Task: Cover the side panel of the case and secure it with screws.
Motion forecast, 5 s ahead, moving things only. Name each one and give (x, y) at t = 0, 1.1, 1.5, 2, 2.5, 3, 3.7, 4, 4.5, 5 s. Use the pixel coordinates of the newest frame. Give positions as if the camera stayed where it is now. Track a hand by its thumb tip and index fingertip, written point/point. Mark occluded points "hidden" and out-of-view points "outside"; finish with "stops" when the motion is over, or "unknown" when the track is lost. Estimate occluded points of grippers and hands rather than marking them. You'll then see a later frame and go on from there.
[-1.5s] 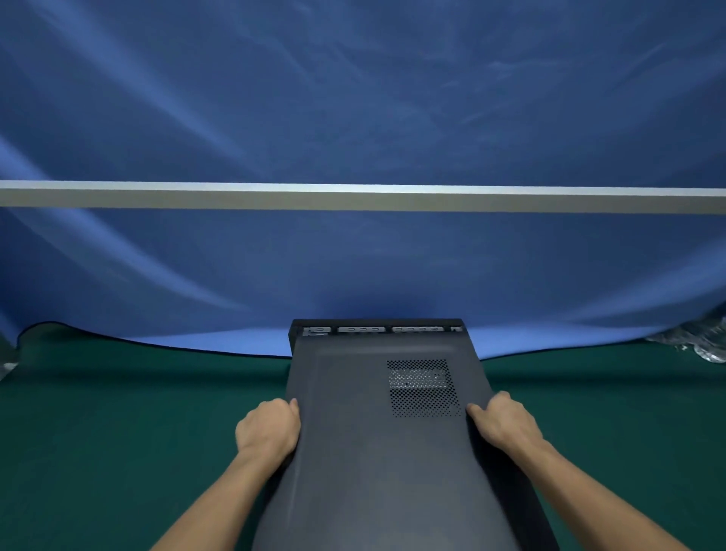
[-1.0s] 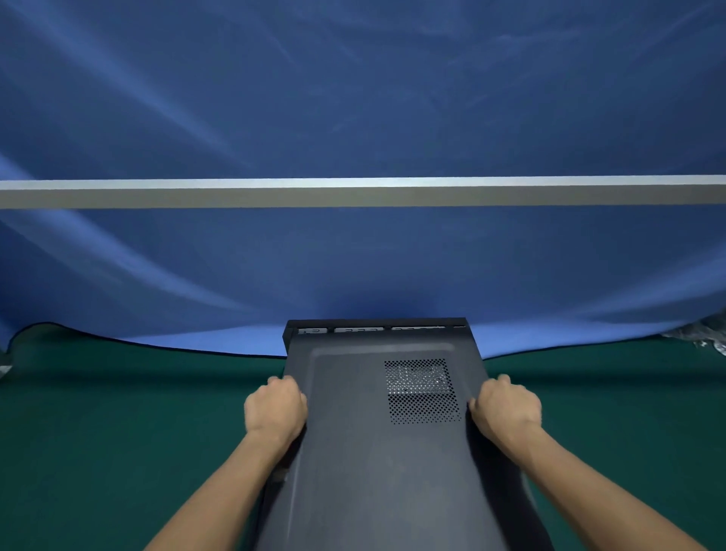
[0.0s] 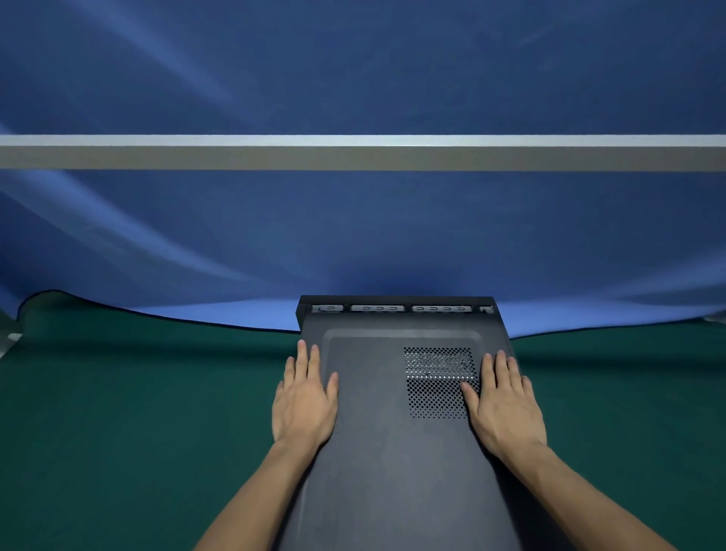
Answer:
dark gray vented side panel: (403, 457) (402, 435) (407, 434) (411, 427) stops
green and yellow screwdriver: hidden hidden hidden hidden (559, 491) (549, 484) (533, 426) (570, 432) (691, 457) (651, 545)
small silver screw: hidden hidden hidden hidden (518, 431) (518, 431) (531, 430) (538, 430) (609, 430) hidden
left hand: (332, 369)/(311, 341) (329, 357)/(317, 332) (336, 361)/(315, 337) (348, 365)/(321, 339) (516, 422)/(514, 423) (529, 409)/(529, 427) (524, 407)/(532, 425) (529, 403)/(529, 421) (584, 407)/(614, 451) (527, 450)/(544, 503)
right hand: (465, 378)/(490, 349) (468, 353)/(484, 332) (465, 372)/(484, 348) (476, 370)/(490, 347) (581, 444)/(578, 443) (538, 486)/(546, 477) (511, 426)/(513, 431) (531, 424)/(536, 428) (603, 425)/(617, 441) (592, 513)/(596, 516)

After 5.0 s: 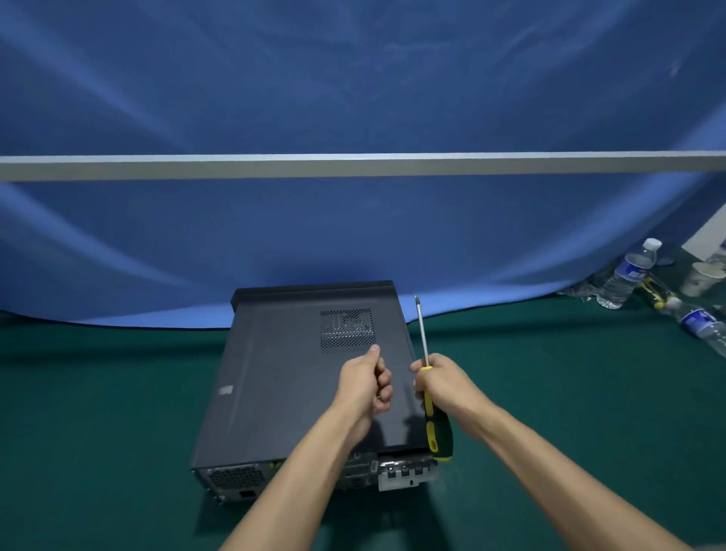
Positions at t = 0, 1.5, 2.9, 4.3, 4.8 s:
green and yellow screwdriver: (428, 370) outside (476, 539) (456, 542) (461, 540)
small silver screw: hidden (409, 483) (433, 455) (443, 458) (443, 459)
left hand: (377, 346)/(379, 368) (404, 460)/(426, 466) (427, 452)/(447, 454) (430, 464)/(451, 482) (434, 464)/(451, 481)
right hand: (416, 378)/(414, 376) (479, 539)/(483, 534) (456, 523)/outside (445, 515)/(414, 548) (436, 516)/outside

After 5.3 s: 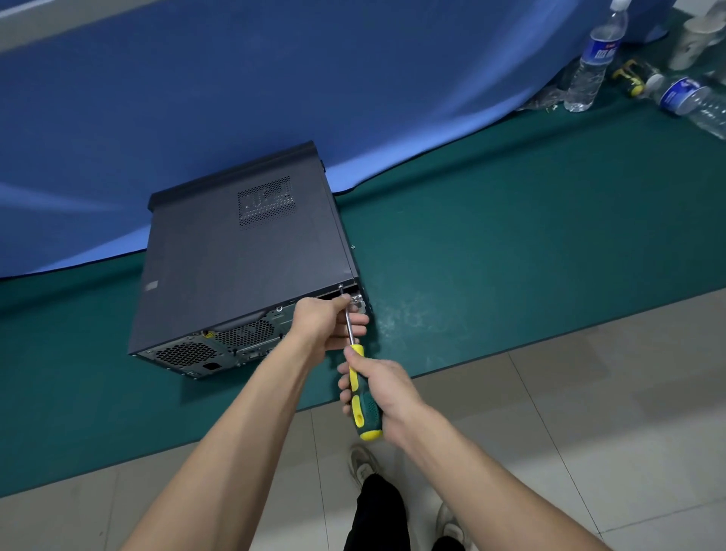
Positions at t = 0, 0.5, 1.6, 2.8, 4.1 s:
green and yellow screwdriver: (355, 353) (356, 351) (355, 340) (365, 341) (364, 321)
left hand: (351, 299)/(358, 310) (355, 306)/(355, 312) (352, 296)/(362, 302) (356, 295)/(358, 304) (355, 285)/(365, 296)
right hand: (339, 348)/(338, 371) (336, 345)/(339, 366) (359, 323)/(341, 355) (345, 336)/(351, 357) (358, 309)/(348, 333)

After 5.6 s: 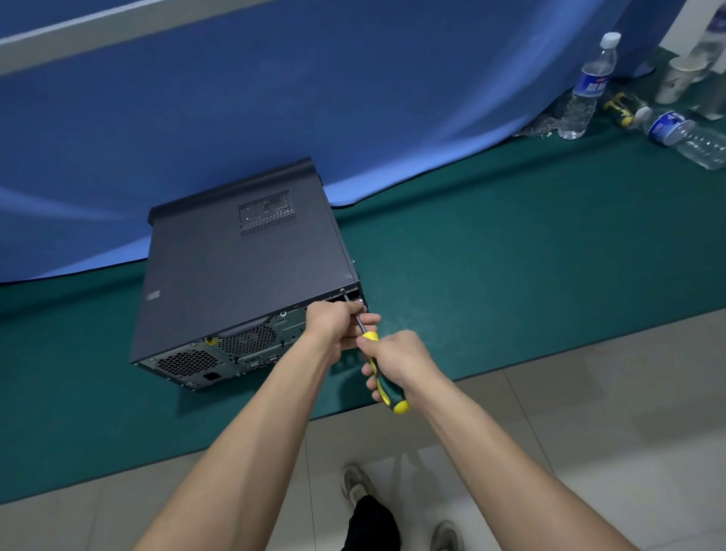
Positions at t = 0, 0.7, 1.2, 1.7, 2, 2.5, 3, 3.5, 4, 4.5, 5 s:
green and yellow screwdriver: (370, 339) (362, 340) (370, 338) (374, 234) (376, 233) (363, 248) (381, 237) (350, 227) (293, 283) (235, 364) (254, 379)
small silver screw: (354, 261) (354, 261) (354, 261) (354, 261) (354, 261) (360, 256) (366, 249) (317, 249) (235, 294) (144, 344) (170, 363)
left hand: (360, 305)/(366, 310) (357, 309)/(360, 312) (362, 302)/(368, 309) (324, 221)/(331, 236) (313, 217)/(305, 228) (320, 221)/(311, 228) (313, 209)/(303, 226) (306, 238)/(323, 261) (238, 281)/(254, 298) (147, 347)/(162, 342) (165, 356)/(182, 355)
right hand: (357, 336)/(360, 356) (358, 328)/(347, 358) (361, 327)/(358, 357) (355, 248)/(371, 254) (364, 244)/(367, 247) (354, 257)/(356, 258) (367, 247)/(366, 248) (319, 244)/(319, 251) (273, 291)/(278, 302) (213, 375)/(240, 371) (230, 389)/(250, 388)

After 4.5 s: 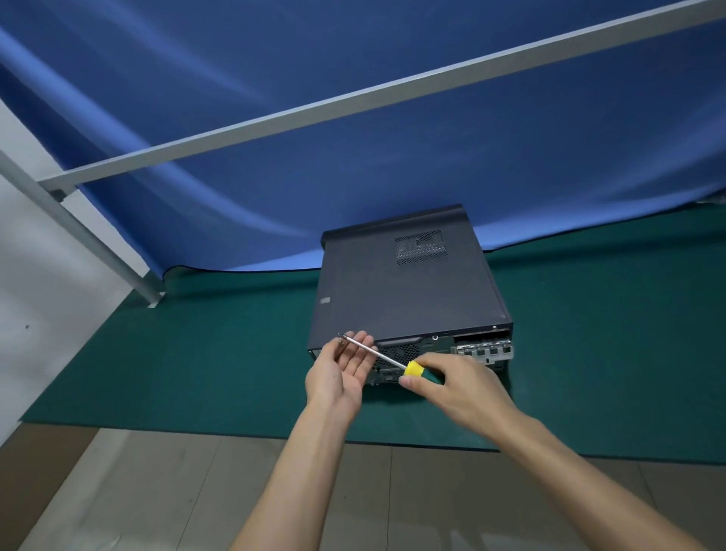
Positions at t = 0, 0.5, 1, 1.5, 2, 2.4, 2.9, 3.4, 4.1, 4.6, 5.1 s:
green and yellow screwdriver: (413, 369) (422, 387) (413, 403) (382, 405) (377, 403) (375, 402) (360, 394) stops
small silver screw: (340, 335) (350, 355) (357, 362) (361, 349) stops
left hand: (343, 338)/(356, 337) (349, 349)/(364, 352) (357, 358)/(374, 359) (360, 351)/(374, 351) (358, 348)/(372, 354) (358, 348)/(373, 354) (359, 350)/(372, 358) (368, 354)/(368, 365) (371, 361)/(373, 374) stops
right hand: (398, 373)/(413, 377) (404, 389)/(414, 395) (404, 404)/(415, 415) (377, 405)/(379, 429) (371, 401)/(375, 424) (369, 401)/(375, 423) (362, 390)/(337, 404) (356, 389)/(346, 409) (359, 383)/(338, 412) (346, 398)/(338, 414) (349, 405)/(349, 422)

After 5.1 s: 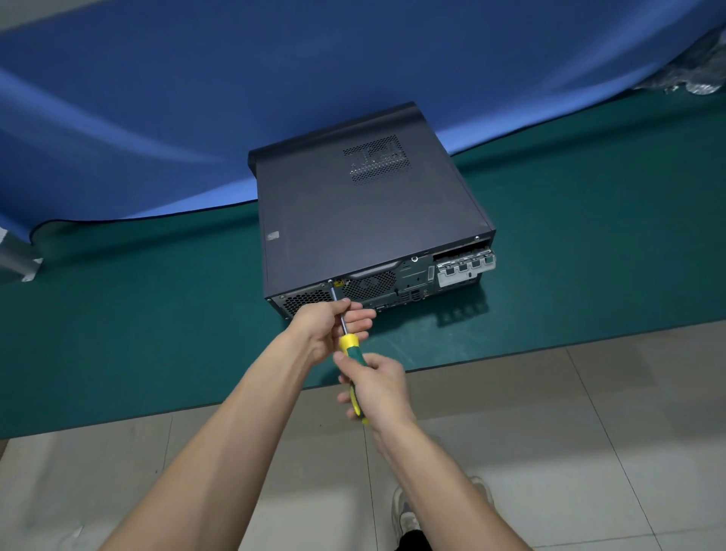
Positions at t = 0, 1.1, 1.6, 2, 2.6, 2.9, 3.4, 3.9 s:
green and yellow screwdriver: (348, 342) (350, 340) (351, 343) (349, 338) (369, 331) (417, 264) (478, 162) (462, 221)
left hand: (347, 303)/(361, 309) (338, 300)/(364, 305) (342, 301)/(363, 306) (342, 299)/(359, 303) (349, 290)/(367, 298) (367, 230)/(385, 250) (409, 182)/(411, 196) (412, 190)/(415, 193)
right hand: (334, 353)/(339, 371) (351, 336)/(331, 355) (350, 341)/(331, 364) (346, 329)/(333, 361) (365, 322)/(363, 351) (408, 259)/(418, 285) (480, 166)/(480, 180) (462, 224)/(467, 229)

